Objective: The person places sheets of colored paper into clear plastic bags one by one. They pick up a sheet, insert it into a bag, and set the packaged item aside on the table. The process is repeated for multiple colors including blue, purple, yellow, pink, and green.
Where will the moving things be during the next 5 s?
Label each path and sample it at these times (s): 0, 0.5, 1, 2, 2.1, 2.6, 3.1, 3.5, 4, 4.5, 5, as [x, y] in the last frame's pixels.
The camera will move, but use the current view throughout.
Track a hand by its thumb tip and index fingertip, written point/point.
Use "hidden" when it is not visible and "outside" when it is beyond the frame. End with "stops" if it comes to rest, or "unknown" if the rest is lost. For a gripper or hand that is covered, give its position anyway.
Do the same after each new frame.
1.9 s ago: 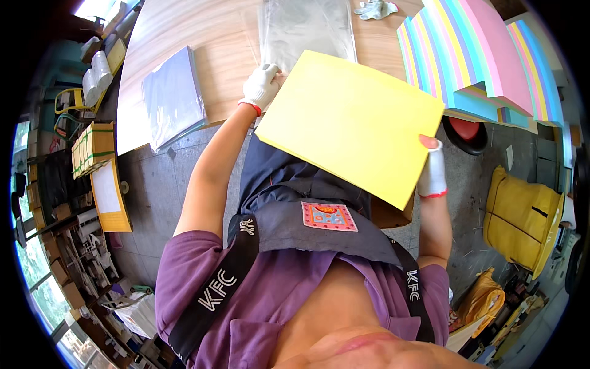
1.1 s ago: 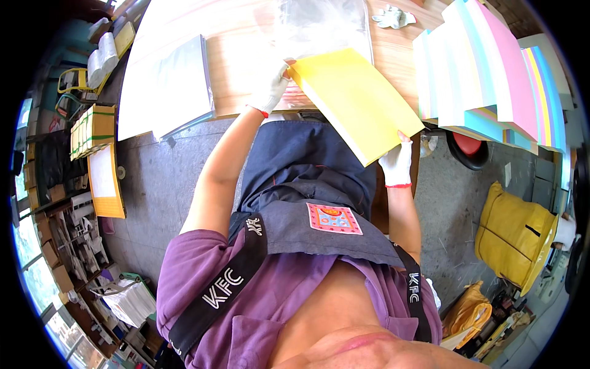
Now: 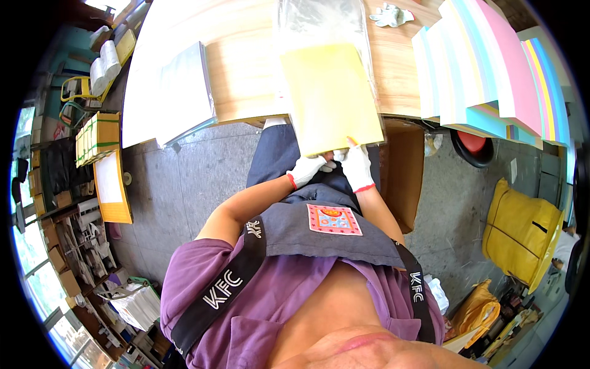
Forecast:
yellow paper stack: [330, 97] [329, 66] [328, 69] [329, 75] [329, 75] [328, 73] [327, 89] [326, 90] [329, 87] [328, 88] [316, 70]
clear plastic bag: [326, 60] [331, 71] [328, 78] [330, 84] [330, 84] [328, 80] [327, 89] [326, 90] [329, 87] [328, 88] [316, 70]
thin adhesive backing strip: hidden hidden hidden [409, 192] [391, 192] hidden hidden hidden hidden hidden hidden
left hand: [327, 156]/[331, 155] [316, 151]/[320, 149] [294, 142]/[298, 147] [279, 141]/[285, 125] [281, 132]/[298, 118] [286, 139]/[290, 136] [280, 131]/[282, 135] [282, 121]/[287, 125] [295, 123]/[285, 121] [290, 132]/[286, 150] [279, 100]/[281, 94]
right hand: [347, 138]/[347, 131] [334, 143]/[324, 142] [326, 114]/[314, 96] [409, 215]/[410, 208] [399, 172]/[404, 159] [365, 126]/[362, 122] [365, 133]/[371, 136] [369, 118]/[369, 122] [320, 138]/[320, 120] [364, 126]/[361, 135] [366, 107]/[359, 116]

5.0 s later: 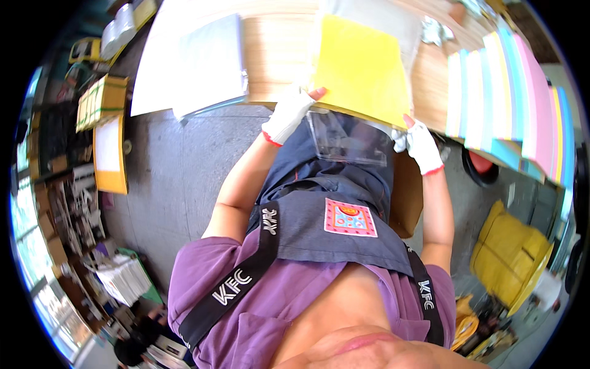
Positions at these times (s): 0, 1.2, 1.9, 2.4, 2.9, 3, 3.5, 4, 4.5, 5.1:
yellow paper stack: [361, 69] [212, 59] stops
pink paper stack: [532, 106] [532, 106] [549, 141] [548, 140] [547, 145] [547, 146] [543, 146] [539, 138] [552, 152] [553, 156]
clear plastic bag: [361, 69] [212, 59] stops
left hand: [322, 91]/[321, 85] [217, 101]/[198, 82] [356, 93]/[360, 74] [358, 82]/[358, 62] [351, 105]/[356, 83] [352, 105]/[357, 84] [351, 106]/[357, 84] [352, 105]/[356, 84] [353, 104]/[357, 84] [351, 88]/[354, 69]
right hand: [403, 115]/[392, 122] [517, 129]/[520, 127] [531, 147]/[540, 146] [530, 146]/[539, 145] [526, 145]/[534, 145] [526, 146]/[534, 146] [529, 151]/[535, 149] [524, 149]/[534, 145] [550, 163]/[553, 162] [552, 160]/[548, 151]

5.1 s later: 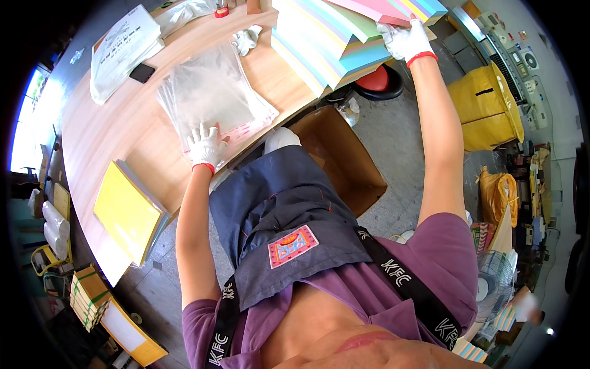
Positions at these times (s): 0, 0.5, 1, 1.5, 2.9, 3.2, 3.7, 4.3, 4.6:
pink paper stack: [378, 9] outside [318, 76] [260, 140] [248, 144] [244, 134] [221, 116] [215, 123] [218, 124]
clear plastic bag: [212, 97] [212, 97] [211, 96] [205, 98] [211, 106] [221, 109] [226, 118] [222, 128] [227, 130]
left hand: [225, 141]/[215, 127] [222, 139]/[214, 127] [202, 150]/[205, 139] [198, 166]/[198, 153] [237, 171]/[241, 166] [266, 178]/[269, 174] [256, 181]/[261, 179] [232, 199]/[235, 200] [230, 199]/[236, 199]
right hand: [395, 13]/[388, 13] outside [364, 79]/[353, 74] [305, 127]/[294, 129] [285, 155]/[280, 151] [278, 160]/[272, 158] [263, 160]/[255, 164] [238, 166]/[221, 154] [238, 196]/[240, 191]

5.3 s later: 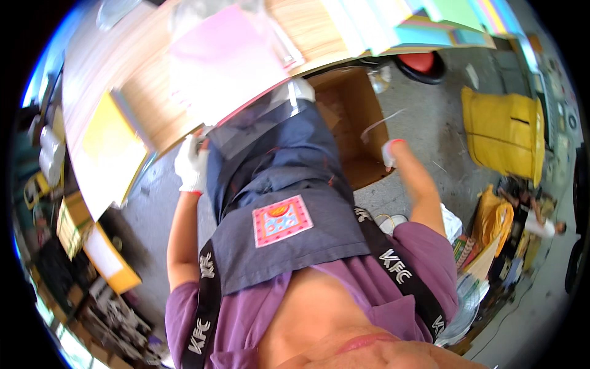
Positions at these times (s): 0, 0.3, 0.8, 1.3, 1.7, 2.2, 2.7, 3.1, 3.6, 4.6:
pink paper stack: [227, 66] [222, 64] [231, 72] [244, 84] [241, 83] [158, 108] [117, 151] [113, 152] stops
green paper stack: [452, 11] [452, 11] [452, 11] [452, 11] [452, 11] [452, 11] [452, 11] [452, 11] outside [275, 113]
clear plastic bag: [230, 76] [225, 71] [234, 78] [244, 84] [241, 83] [158, 108] [117, 151] [113, 152] stops
thin adhesive backing strip: [380, 123] [348, 154] hidden hidden hidden hidden hidden hidden hidden hidden
left hand: [209, 144]/[206, 131] [215, 126]/[228, 112] [220, 157]/[223, 142] [211, 140]/[219, 142] [213, 130]/[222, 131] [143, 169]/[144, 169] [122, 200]/[115, 195] [117, 187]/[92, 199] [225, 95]/[224, 77] [205, 75]/[208, 72]
right hand: [375, 131]/[376, 127] [303, 83]/[293, 62] [295, 108]/[288, 105] [296, 97]/[301, 101] [296, 87]/[299, 104] [208, 106]/[206, 102] [146, 141]/[153, 132] [399, 34]/[375, 36] [480, 5]/outside [346, 96]/[327, 90]

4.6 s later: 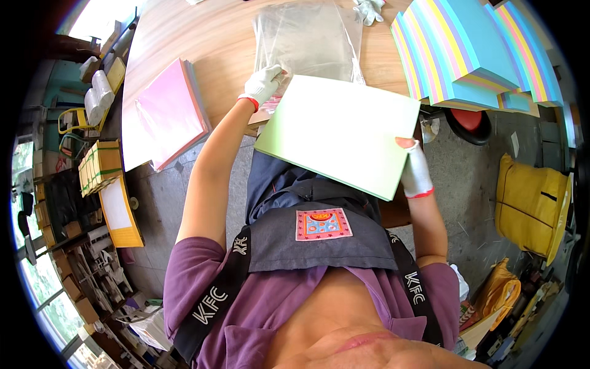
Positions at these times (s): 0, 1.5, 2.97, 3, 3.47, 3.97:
green paper stack: [341, 132] [343, 110] [311, 72] [310, 73] [314, 74] [315, 78]
clear plastic bag: [307, 44] [309, 57] [314, 81] [313, 81] [318, 84] [316, 86]
thin adhesive backing strip: hidden hidden hidden hidden [324, 140] [416, 182]
left hand: [280, 78]/[283, 76] [318, 111]/[319, 107] [287, 145]/[289, 149] [287, 145]/[289, 149] [280, 146]/[287, 147] [273, 142]/[273, 130]
right hand: [401, 137]/[385, 127] [382, 143]/[373, 139] [319, 112]/[311, 95] [316, 117]/[311, 102] [289, 147]/[291, 143] [415, 191]/[419, 192]

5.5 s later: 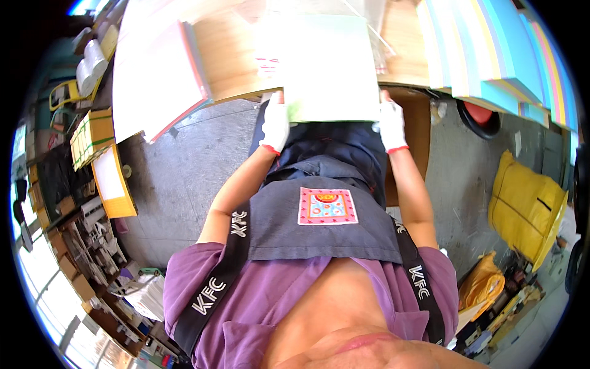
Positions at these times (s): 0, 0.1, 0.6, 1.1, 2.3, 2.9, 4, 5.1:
green paper stack: [330, 67] [332, 64] [170, 67] [170, 76] [163, 79] stops
blue paper stack: [516, 46] [516, 46] [516, 46] [516, 46] [525, 67] [524, 65] [535, 79] hidden
clear plastic bag: [330, 67] [332, 64] [168, 68] [169, 76] [163, 79] stops
left hand: [285, 95]/[294, 98] [294, 92]/[289, 94] [140, 120]/[143, 113] [150, 128]/[148, 122] [252, 104]/[233, 79] [253, 106]/[234, 81] [267, 107]/[252, 80] [295, 112]/[299, 84]
right hand: [383, 92]/[372, 100] [382, 87]/[375, 92] [214, 70]/[222, 66] [264, 63]/[261, 60] [519, 71]/[521, 62] [518, 69]/[521, 61] [526, 75]/[537, 67] unknown

